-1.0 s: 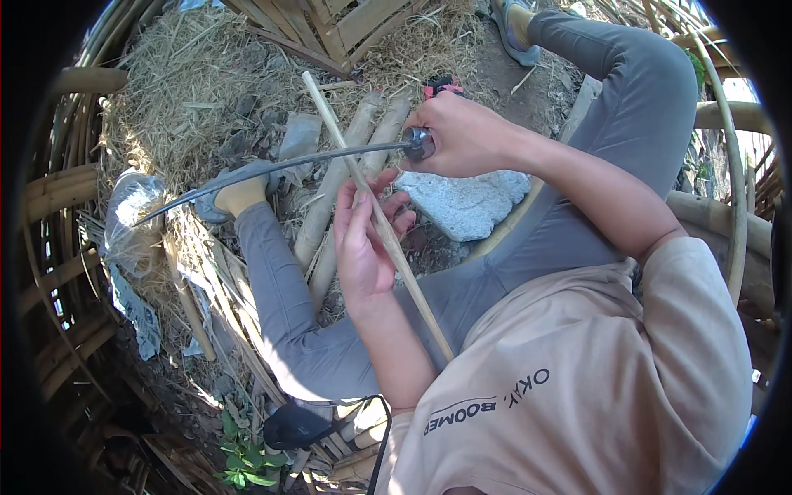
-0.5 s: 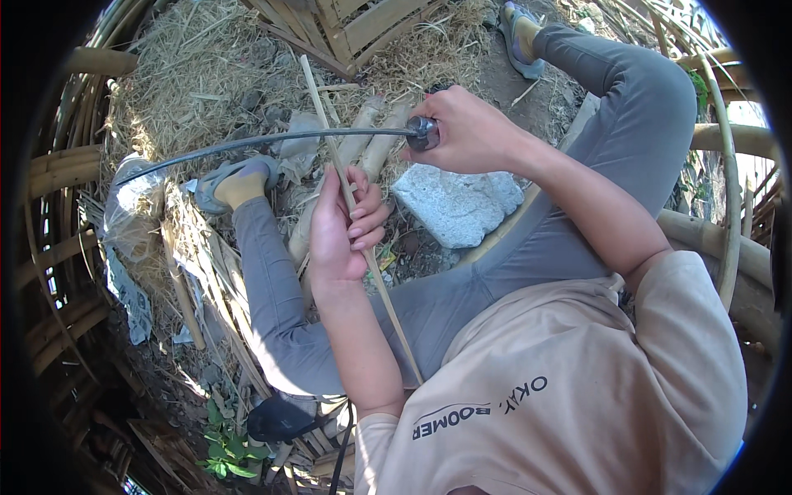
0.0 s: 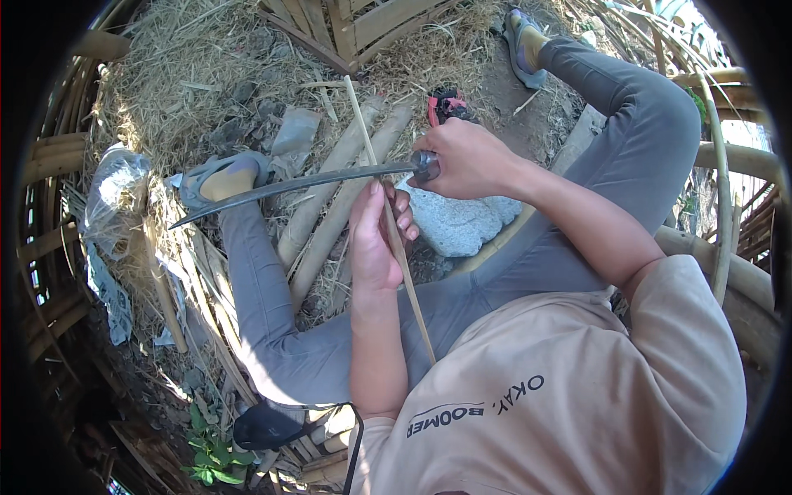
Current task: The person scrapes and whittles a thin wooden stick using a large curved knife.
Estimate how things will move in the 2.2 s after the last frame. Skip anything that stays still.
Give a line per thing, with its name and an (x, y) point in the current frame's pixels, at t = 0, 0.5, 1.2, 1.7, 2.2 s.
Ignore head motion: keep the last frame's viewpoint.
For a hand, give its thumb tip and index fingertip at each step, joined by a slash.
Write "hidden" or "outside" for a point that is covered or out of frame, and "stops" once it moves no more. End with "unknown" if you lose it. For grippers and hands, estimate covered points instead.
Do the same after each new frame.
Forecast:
large curved knife: (312, 181) (317, 177) (311, 183) (292, 187) (301, 197)
left hand: (372, 183)/(392, 191) (389, 183)/(392, 189) (398, 190)/(400, 195) (392, 222)/(402, 189) (393, 237)/(396, 196)
right hand: (417, 182)/(434, 167) (417, 186)/(433, 172) (421, 177)/(427, 164) (429, 172)/(423, 157) (434, 167)/(432, 157)

